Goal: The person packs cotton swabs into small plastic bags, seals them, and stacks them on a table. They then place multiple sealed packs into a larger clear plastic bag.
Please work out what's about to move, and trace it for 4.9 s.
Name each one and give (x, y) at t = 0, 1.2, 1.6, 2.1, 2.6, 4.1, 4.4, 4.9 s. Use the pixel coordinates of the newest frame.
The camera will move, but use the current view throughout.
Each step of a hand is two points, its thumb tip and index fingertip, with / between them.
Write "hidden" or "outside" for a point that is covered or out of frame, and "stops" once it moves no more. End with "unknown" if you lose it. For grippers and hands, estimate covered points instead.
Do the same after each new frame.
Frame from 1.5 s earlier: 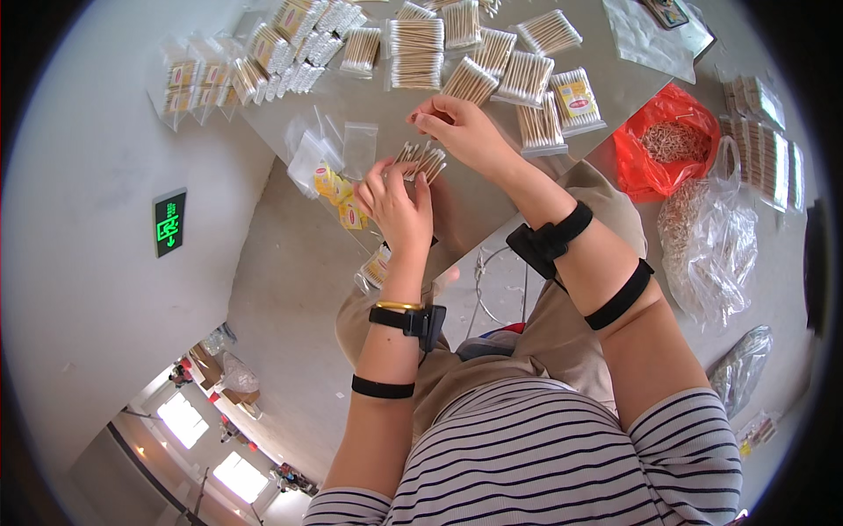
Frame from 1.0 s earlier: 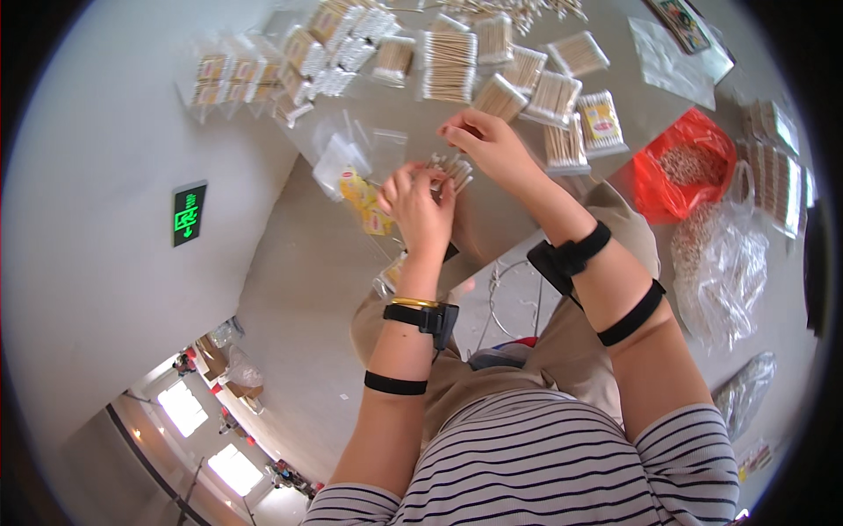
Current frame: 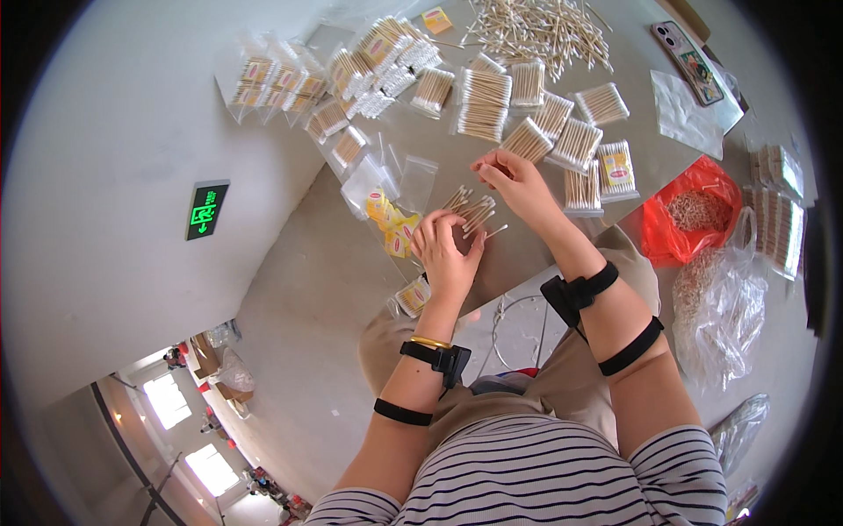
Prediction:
left hand: (480, 236)/(460, 219) (327, 172)/(319, 172) (408, 213)/(392, 197) (406, 204)/(381, 189) (349, 97)/(349, 107) (343, 79)/(349, 84) (341, 69)/(345, 73) (354, 64)/(340, 73)
right hand: (480, 169)/(474, 170) (474, 171)/(470, 174) (464, 175)/(460, 178) (466, 172)/(458, 174) (456, 156)/(451, 152) (386, 32)/(417, 20) (369, 44)/(404, 31) (408, 75)/(347, 39)

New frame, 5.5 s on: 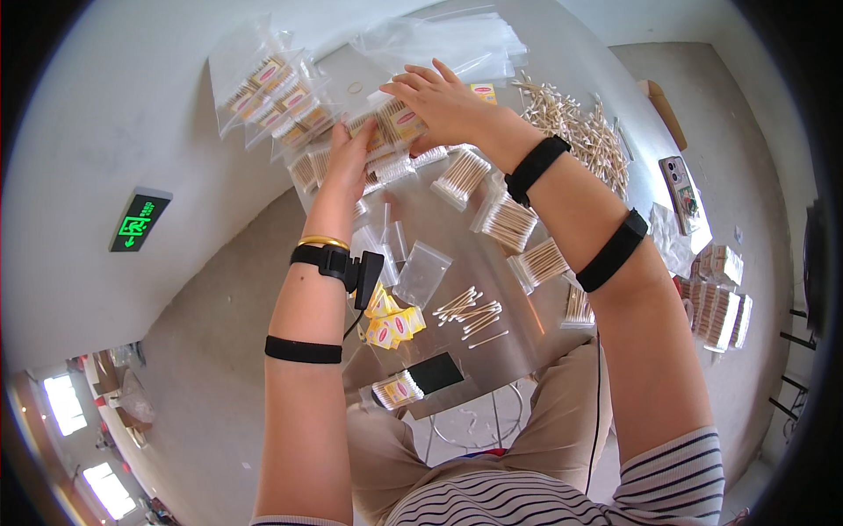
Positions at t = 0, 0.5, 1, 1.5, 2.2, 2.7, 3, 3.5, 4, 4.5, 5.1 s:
stack of sealed swab packs: (402, 128) (413, 127) (415, 125) (431, 114) (417, 127) stops
sealed pack of cotton swabs: (360, 179) (360, 179) (360, 179) (360, 179) (360, 179) (360, 179) (343, 170) (343, 152) (363, 129) (365, 126) (378, 122)
left hand: (371, 120)/(361, 114) (379, 114)/(354, 112) (430, 154)/(379, 86) (424, 153)/(400, 75) (418, 114)/(365, 64) (341, 174)/(329, 189) (344, 165)/(332, 179) (331, 148)/(331, 158) (357, 131)/(343, 124) (364, 124)/(335, 112) (421, 156)/(403, 88)
right hand: (416, 149)/(386, 91) (453, 154)/(421, 70) (442, 158)/(428, 70) (470, 136)/(431, 69) (445, 155)/(396, 95) (428, 154)/(395, 101) (427, 163)/(399, 111) (347, 193)/(369, 159) (431, 250)/(427, 244) (440, 261)/(431, 257) (452, 249)/(445, 243)

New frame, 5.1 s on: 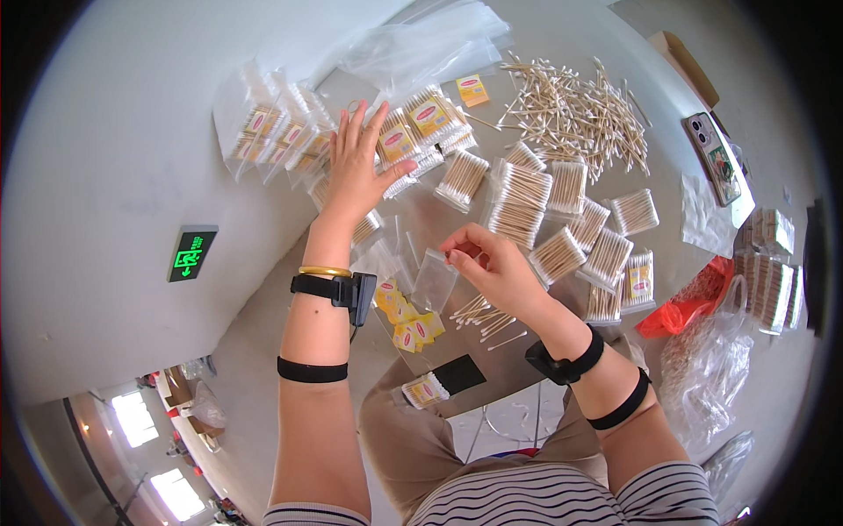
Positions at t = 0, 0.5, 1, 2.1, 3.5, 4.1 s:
left hand: (417, 166)/(383, 104) (426, 163)/(379, 97) (393, 220)/(352, 174) (469, 308)/(467, 306) (470, 328)/(468, 323) (458, 311)/(467, 292)
right hand: (452, 256)/(447, 251) (453, 257)/(451, 253) (477, 228)/(469, 224) (485, 220)/(480, 217) (497, 217)/(489, 212) (497, 217)/(489, 213)

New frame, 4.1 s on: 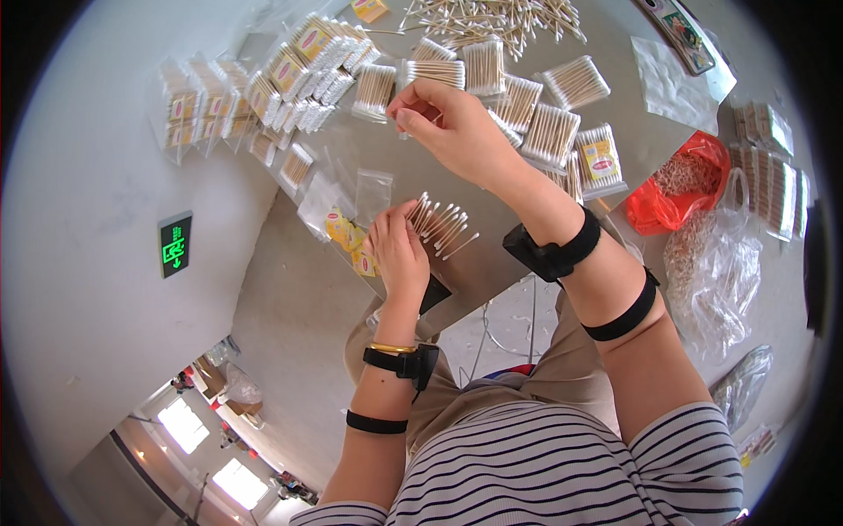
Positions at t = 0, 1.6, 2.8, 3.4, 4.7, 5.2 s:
left hand: (408, 226)/(413, 204) (469, 256)/(423, 229) (475, 243)/(432, 216) unknown
right hand: (401, 117)/(396, 115) (475, 241)/(458, 190) (467, 242)/(441, 204) (464, 243)/(438, 200) (462, 240)/(441, 195) (457, 246)/(439, 198)

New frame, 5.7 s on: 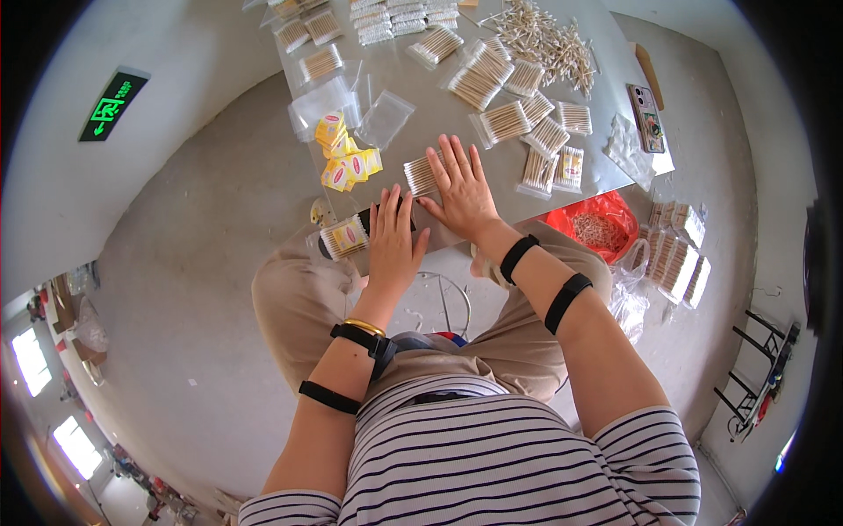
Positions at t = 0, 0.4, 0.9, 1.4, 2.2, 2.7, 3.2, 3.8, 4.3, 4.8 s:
small bunch of loose cotton swabs: hidden hidden hidden hidden (421, 176) (407, 193) (387, 214) (391, 211) (387, 213) (384, 216)
left hand: (426, 230)/(408, 193) (428, 225)/(408, 189) (426, 220)/(406, 186) (425, 211)/(405, 180) (421, 201)/(401, 170) (318, 230)/(303, 220) (321, 215)/(339, 224) (384, 216)/(386, 195) (349, 214)/(335, 193) (319, 215)/(339, 223)

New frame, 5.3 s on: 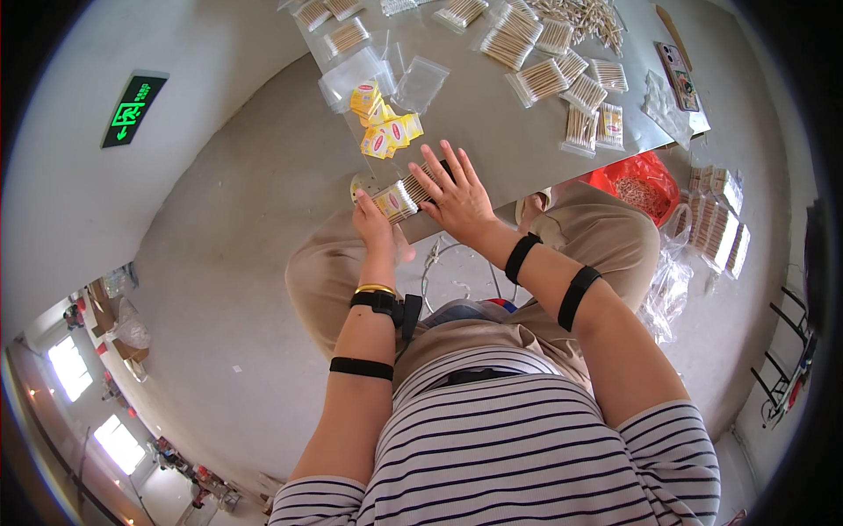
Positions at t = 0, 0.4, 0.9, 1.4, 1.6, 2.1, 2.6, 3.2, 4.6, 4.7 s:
small bunch of loose cotton swabs: (416, 188) (412, 189) (419, 187) (418, 188) (421, 188) (423, 187) (420, 191) (407, 196) (380, 206) (371, 212)
small swab bag with yellow label: (393, 203) (393, 200) (397, 198) (398, 199) (398, 200) (397, 201) (404, 200) (403, 199) (379, 207) (370, 212)
left hand: (355, 190)/(373, 187) (356, 187)/(371, 194) (360, 186)/(372, 193) (359, 186)/(372, 192) (358, 187)/(373, 192) (354, 203)/(378, 210) (370, 198)/(386, 203) (360, 204)/(380, 202) (386, 197)/(390, 193) (377, 201)/(381, 196)
right hand: (421, 205)/(411, 165) (421, 209)/(413, 167) (439, 206)/(437, 199) (434, 198)/(434, 194) (437, 205)/(436, 182) (427, 211)/(431, 152) (420, 218)/(424, 162) (417, 224)/(417, 165) (402, 217)/(395, 188) (393, 221)/(386, 194)

